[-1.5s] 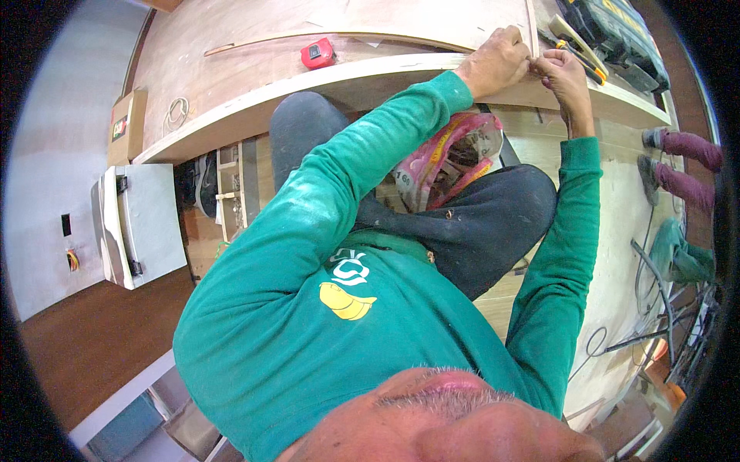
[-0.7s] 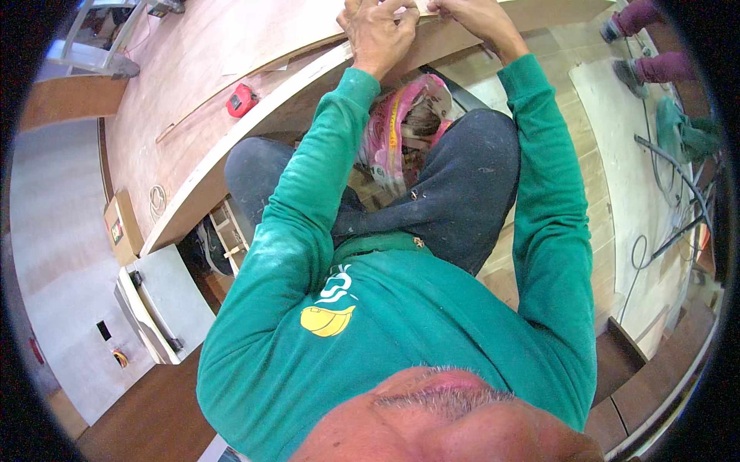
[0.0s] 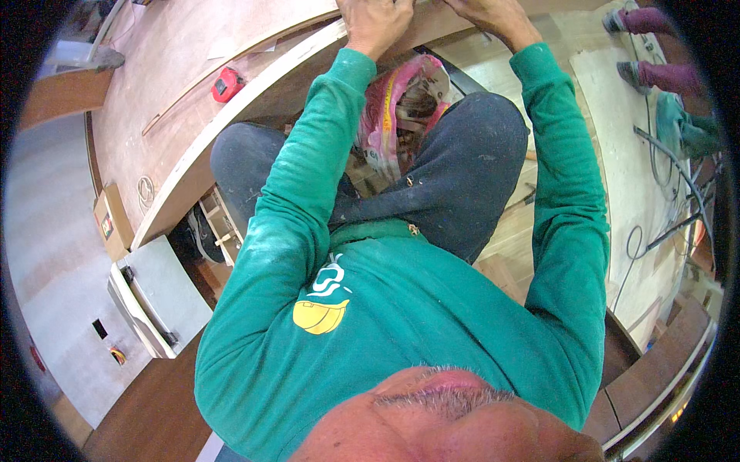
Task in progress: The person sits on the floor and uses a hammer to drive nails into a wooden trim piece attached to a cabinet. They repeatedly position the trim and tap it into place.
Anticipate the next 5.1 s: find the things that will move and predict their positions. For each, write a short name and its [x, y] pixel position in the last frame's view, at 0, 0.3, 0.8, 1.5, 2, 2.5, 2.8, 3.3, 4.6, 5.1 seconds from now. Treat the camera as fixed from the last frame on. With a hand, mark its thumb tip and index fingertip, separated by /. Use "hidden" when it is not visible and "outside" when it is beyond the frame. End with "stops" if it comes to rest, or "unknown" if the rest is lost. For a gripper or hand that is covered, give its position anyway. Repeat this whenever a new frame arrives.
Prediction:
claw hammer with wooden handle: [527, 198] [527, 198] [527, 198] [527, 198] [527, 198] hidden hidden hidden [576, 124] outside
right hand: outside outside outside outside outside outside [496, 12]/[493, 4] [508, 115]/[506, 115] [562, 139]/[559, 140] [506, 25]/outside

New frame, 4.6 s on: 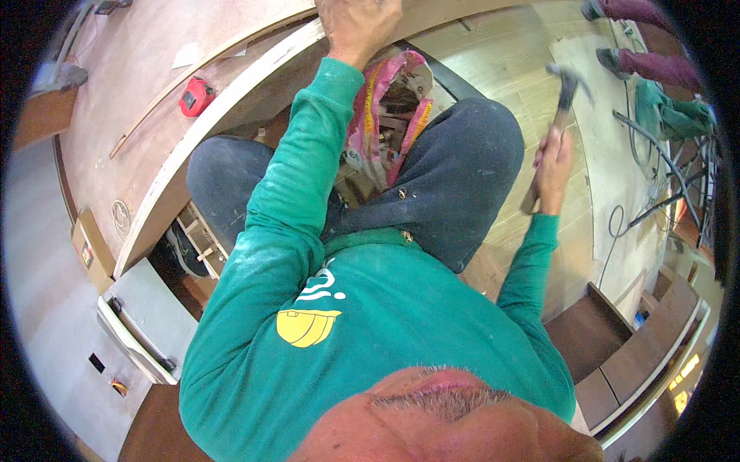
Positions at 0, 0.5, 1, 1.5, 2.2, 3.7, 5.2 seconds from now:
claw hammer with wooden handle: [561, 118] outside outside outside [369, 3] [471, 26] [431, 2]
right hand: [548, 133]/[544, 133] [509, 30]/outside [492, 29]/outside [500, 24]/outside [496, 22]/outside [519, 35]/outside [503, 25]/outside

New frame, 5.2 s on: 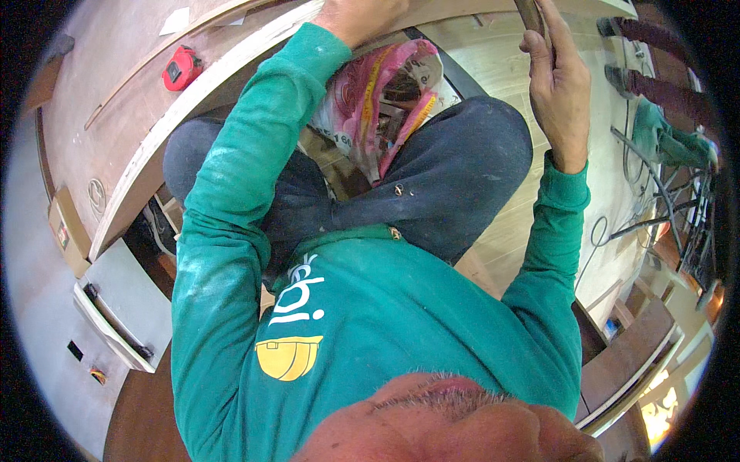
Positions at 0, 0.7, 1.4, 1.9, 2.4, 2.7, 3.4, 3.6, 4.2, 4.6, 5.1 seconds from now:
claw hammer with wooden handle: [530, 16] [522, 12] [519, 13] [526, 28] [522, 27] [525, 31] hidden hidden hidden hidden hidden
right hand: [539, 36]/outside [533, 33]/outside [529, 42]/outside [538, 43]/outside [540, 47]/[538, 2] [542, 47]/[540, 2] [544, 55]/[542, 5] [545, 56]/[541, 5] [546, 59]/[544, 8] [541, 49]/[540, 3] [549, 28]/outside

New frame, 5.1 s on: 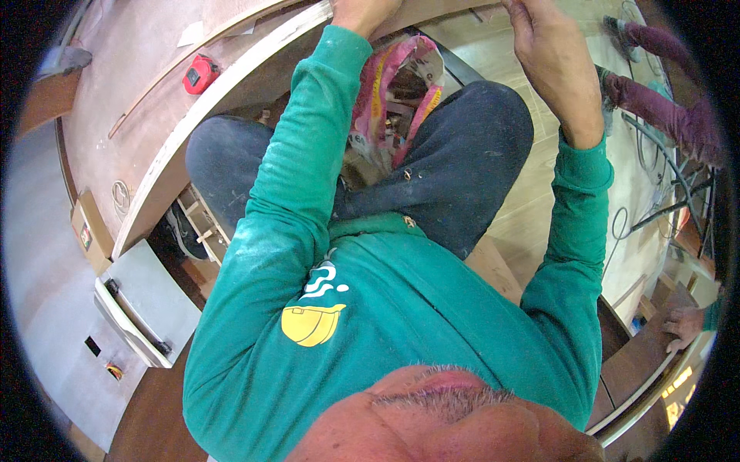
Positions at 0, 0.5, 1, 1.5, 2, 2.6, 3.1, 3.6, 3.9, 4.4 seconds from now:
claw hammer with wooden handle: hidden [493, 1] [508, 5] [529, 25] outside outside outside outside [538, 3] [535, 19]
right hand: [520, 0]/outside [512, 11]/outside [520, 12]/outside [538, 28]/outside [520, 13]/outside [505, 3]/outside [503, 10]/outside [503, 5]/outside [547, 25]/outside [545, 38]/outside

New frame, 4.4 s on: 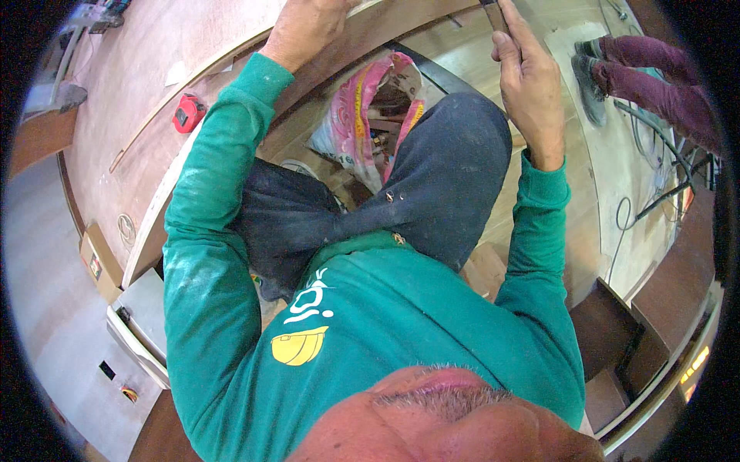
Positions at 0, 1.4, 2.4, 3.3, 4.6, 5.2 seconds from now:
claw hammer with wooden handle: [496, 18] [470, 35] hidden hidden hidden [527, 115]
right hand: [509, 37]/outside [475, 22]/outside outside [461, 2]/outside outside [523, 124]/[530, 107]

